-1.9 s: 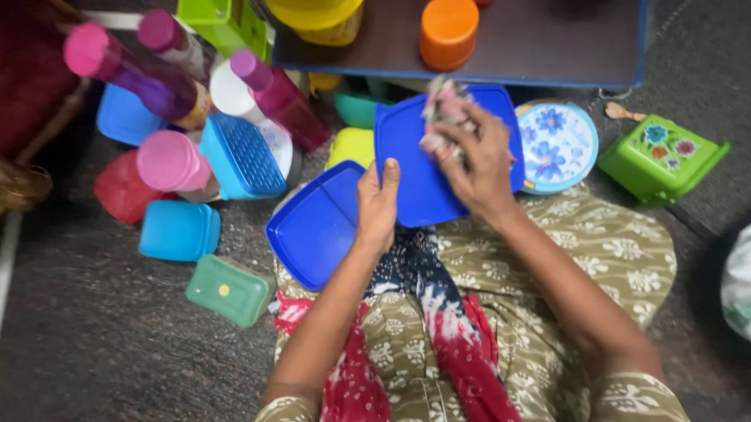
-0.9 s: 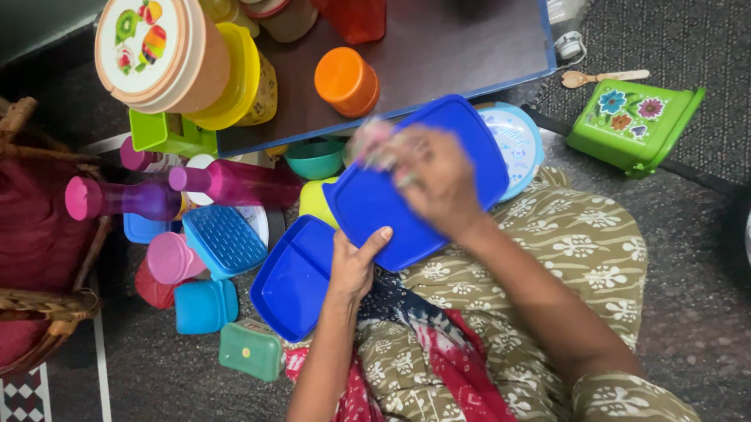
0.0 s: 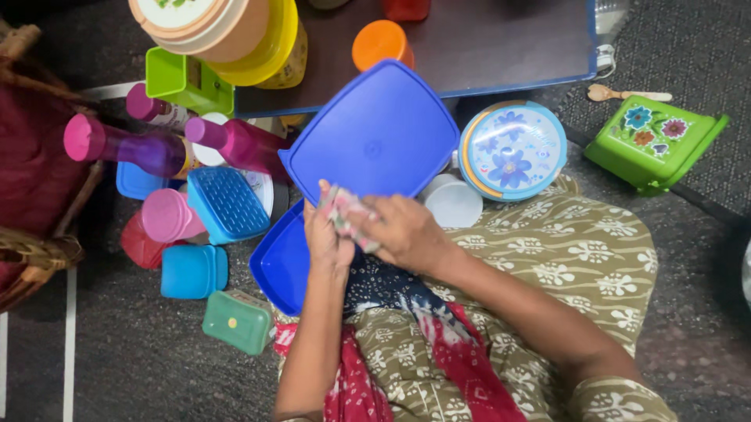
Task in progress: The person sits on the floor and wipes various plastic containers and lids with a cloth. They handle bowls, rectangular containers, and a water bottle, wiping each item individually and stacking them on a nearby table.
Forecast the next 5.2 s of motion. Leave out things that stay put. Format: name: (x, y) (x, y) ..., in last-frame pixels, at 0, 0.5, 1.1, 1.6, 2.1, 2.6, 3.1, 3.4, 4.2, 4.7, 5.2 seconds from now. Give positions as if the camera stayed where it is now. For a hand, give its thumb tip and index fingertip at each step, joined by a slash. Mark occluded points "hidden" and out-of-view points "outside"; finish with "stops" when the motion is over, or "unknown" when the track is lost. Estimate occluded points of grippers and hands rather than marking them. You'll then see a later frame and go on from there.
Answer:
blue rectangular lunch box lid: (373, 143) (385, 156) (389, 168) (395, 169) (401, 163) (406, 158) (364, 159) (372, 150) (396, 172) (406, 177) (384, 176)
pink checked cloth: (350, 216) (345, 224) (439, 104) (454, 109) (389, 153) (352, 206) (398, 152) (360, 218) (381, 193) (382, 178) (432, 112)
left hand: (325, 181)/(326, 169) (322, 192)/(331, 180) (365, 217)/(362, 198) (378, 224)/(372, 196) (388, 226)/(373, 188) (376, 226)/(360, 190) (356, 223)/(343, 194) (338, 207)/(336, 189) (373, 217)/(372, 200) (382, 231)/(381, 211) (365, 230)/(361, 207)
right hand: (362, 239)/(349, 215) (361, 233)/(344, 220) (433, 129)/(435, 112) (439, 128)/(456, 95) (390, 177)/(389, 161) (367, 201)/(359, 185) (401, 168)/(400, 148) (366, 224)/(358, 200) (386, 203)/(387, 176) (392, 188)/(392, 172) (429, 125)/(436, 99)

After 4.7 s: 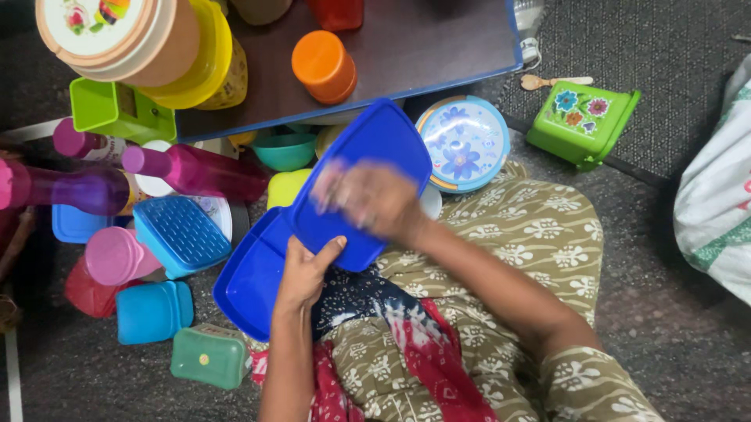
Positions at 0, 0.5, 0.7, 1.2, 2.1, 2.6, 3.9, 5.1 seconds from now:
blue rectangular lunch box lid: (361, 184) (334, 186) (330, 172) (295, 198) (329, 210) (327, 224) (247, 206) (306, 211)
pink checked cloth: (334, 188) (377, 117) (312, 230) (425, 180) (314, 215) (358, 117) (313, 200) (326, 211)
left hand: (344, 241)/(340, 221) (326, 242)/(320, 219) (327, 235)/(321, 213) (305, 227)/(289, 202) (317, 228)/(316, 201) (322, 232)/(322, 204) (254, 221)/(256, 200) (308, 213)/(315, 198)
right hand: (347, 197)/(344, 180) (376, 130)/(379, 104) (322, 222)/(312, 209) (393, 147)/(377, 140) (327, 233)/(306, 234) (365, 164)/(339, 145) (332, 226)/(308, 222) (329, 231)/(310, 218)

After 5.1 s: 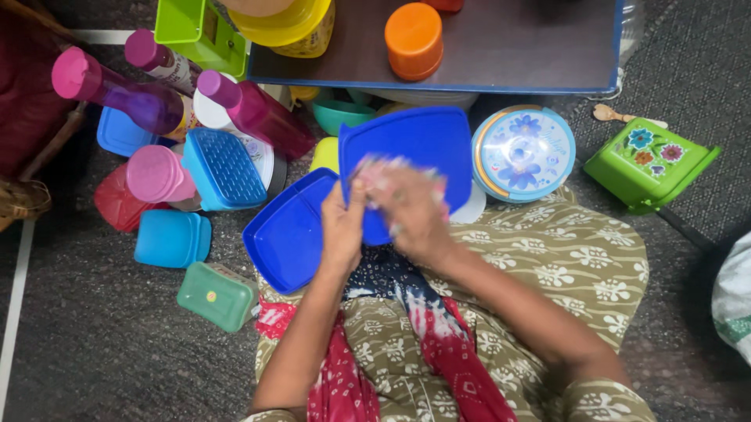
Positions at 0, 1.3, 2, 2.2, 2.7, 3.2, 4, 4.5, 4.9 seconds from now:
blue rectangular lunch box lid: (405, 171) (392, 149) (346, 238) (344, 286) stops
blue divided lunch box: (292, 231) (282, 227) (231, 166) (296, 183) (383, 201) (377, 204) (373, 188) (418, 206) (380, 186)
pink checked cloth: (385, 182) (502, 131) (430, 195) (402, 197) (389, 176) (407, 157) (420, 165) (396, 194) (401, 211)
left hand: (360, 180)/(368, 168) (222, 234)/(221, 217) (144, 217)/(161, 195) (201, 201)/(224, 189) (311, 191)/(326, 183) (311, 191)/(324, 184) (310, 193)/(315, 181) (354, 203)/(359, 192) (299, 197)/(316, 179)
right hand: (381, 203)/(368, 184) (480, 122)/(488, 100) (403, 183)/(399, 165) (396, 184)/(395, 169) (390, 214)/(367, 189) (422, 180)/(407, 154) (434, 184)/(430, 158) (401, 200)/(389, 174) (420, 225)/(400, 211)

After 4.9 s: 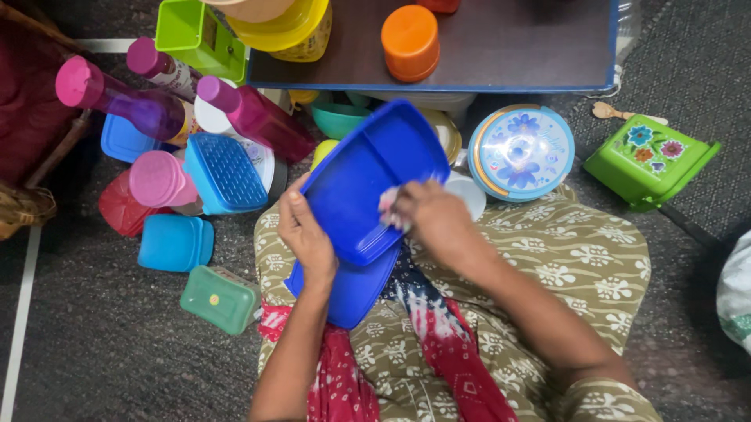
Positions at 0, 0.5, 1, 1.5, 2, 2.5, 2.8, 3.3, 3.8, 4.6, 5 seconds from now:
blue rectangular lunch box lid: (350, 279) (350, 279) (319, 256) (317, 265) (384, 150) (351, 196) (316, 221) (307, 218) (313, 221) (325, 222) (332, 212)
blue divided lunch box: (372, 182) (359, 182) (285, 178) (295, 178) (211, 183) (294, 229) (332, 198) (332, 194) (344, 192) (350, 189) (354, 189)
pink checked cloth: (395, 207) (370, 251) (405, 223) (404, 231) (505, 179) (478, 194) (449, 207) (428, 207) (429, 205) (431, 212) (427, 212)
left hand: (293, 194)/(310, 177) (274, 195)/(289, 182) (192, 208)/(215, 190) (200, 204)/(225, 186) (127, 243)/(143, 216) (246, 200)/(277, 182) (250, 202)/(279, 181) (241, 204)/(270, 185) (337, 229)/(291, 181) (312, 225)/(303, 197) (323, 226)/(298, 184)
right hand: (415, 221)/(394, 208) (382, 256)/(367, 245) (385, 215)/(403, 191) (390, 226)/(389, 203) (490, 150)/(486, 141) (459, 171)/(451, 158) (431, 185)/(425, 159) (413, 181)/(414, 165) (417, 177)/(419, 164) (417, 178)/(411, 163) (419, 190)/(412, 157)

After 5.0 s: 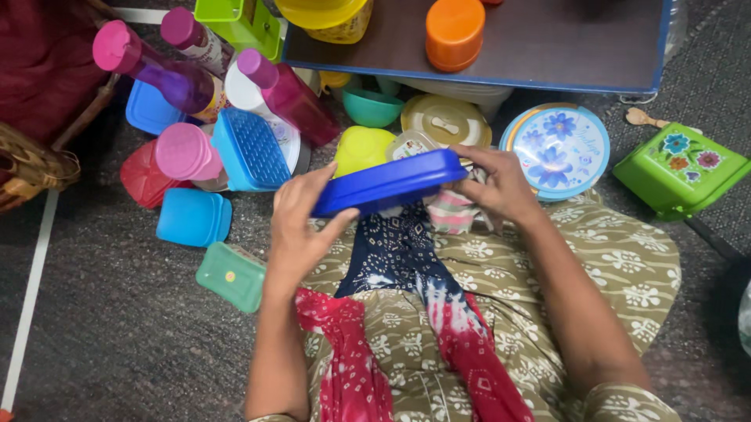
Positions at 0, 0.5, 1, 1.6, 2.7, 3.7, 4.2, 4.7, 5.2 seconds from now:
blue rectangular lunch box lid: (391, 196) (375, 218) (376, 219) (364, 216) (356, 227) (364, 234) (351, 218) (358, 227) (338, 222)
blue divided lunch box: (387, 179) (375, 204) (376, 206) (361, 203) (354, 213) (364, 221) (351, 204) (359, 215) (337, 211)
pink checked cloth: (456, 209) (435, 234) (435, 237) (433, 232) (420, 245) (425, 260) (429, 240) (415, 246) (422, 241)
left hand: (355, 213)/(334, 169) (402, 223)/(386, 183) (408, 223)/(393, 182) (370, 226)/(360, 184) (396, 228)/(372, 194) (395, 253)/(377, 205) (327, 217)/(295, 192) (358, 238)/(322, 197) (344, 227)/(325, 193)
right hand: (451, 186)/(446, 152) (427, 221)/(419, 173) (432, 217)/(422, 179) (428, 216)/(414, 179) (416, 224)/(400, 192) (412, 247)/(404, 200) (414, 233)/(406, 177) (400, 236)/(395, 201) (419, 222)/(403, 189)

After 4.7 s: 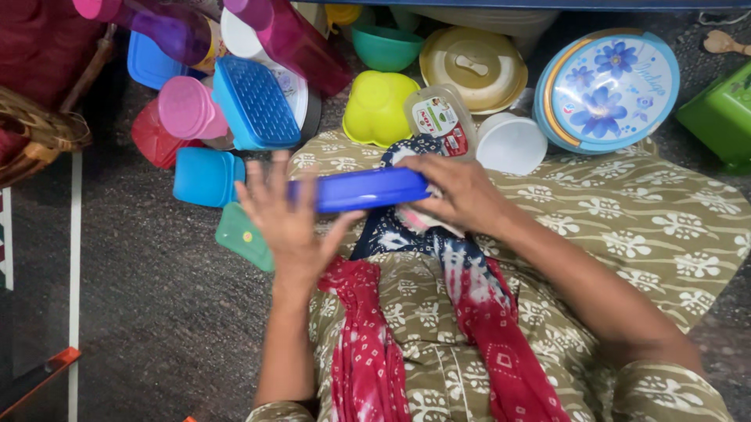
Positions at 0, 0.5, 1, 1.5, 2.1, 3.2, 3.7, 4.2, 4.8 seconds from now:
blue rectangular lunch box lid: (358, 199) (339, 194) (337, 215) (338, 212) (358, 218) (345, 233) (317, 194) (395, 162) (376, 139)
blue divided lunch box: (358, 185) (336, 183) (335, 200) (336, 197) (355, 202) (341, 215) (314, 180) (395, 162) (376, 139)
pink checked cloth: (422, 216) (432, 209) (426, 224) (422, 221) (427, 219) (415, 246) (463, 146) (461, 111) (472, 91)
left hand: (358, 210)/(313, 169) (346, 199)/(321, 164) (375, 221)/(339, 183) (372, 214)/(348, 184) (357, 230)/(311, 186) (381, 228)/(356, 201) (272, 187)/(252, 186) (325, 170)/(343, 169) (288, 155)/(313, 147)
right hand: (406, 205)/(398, 168) (428, 188)/(409, 152) (403, 208)/(389, 169) (404, 209)/(390, 168) (408, 203)/(393, 160) (398, 234)/(377, 193) (474, 108)/(465, 100) (440, 133)/(450, 88) (452, 137)/(447, 90)

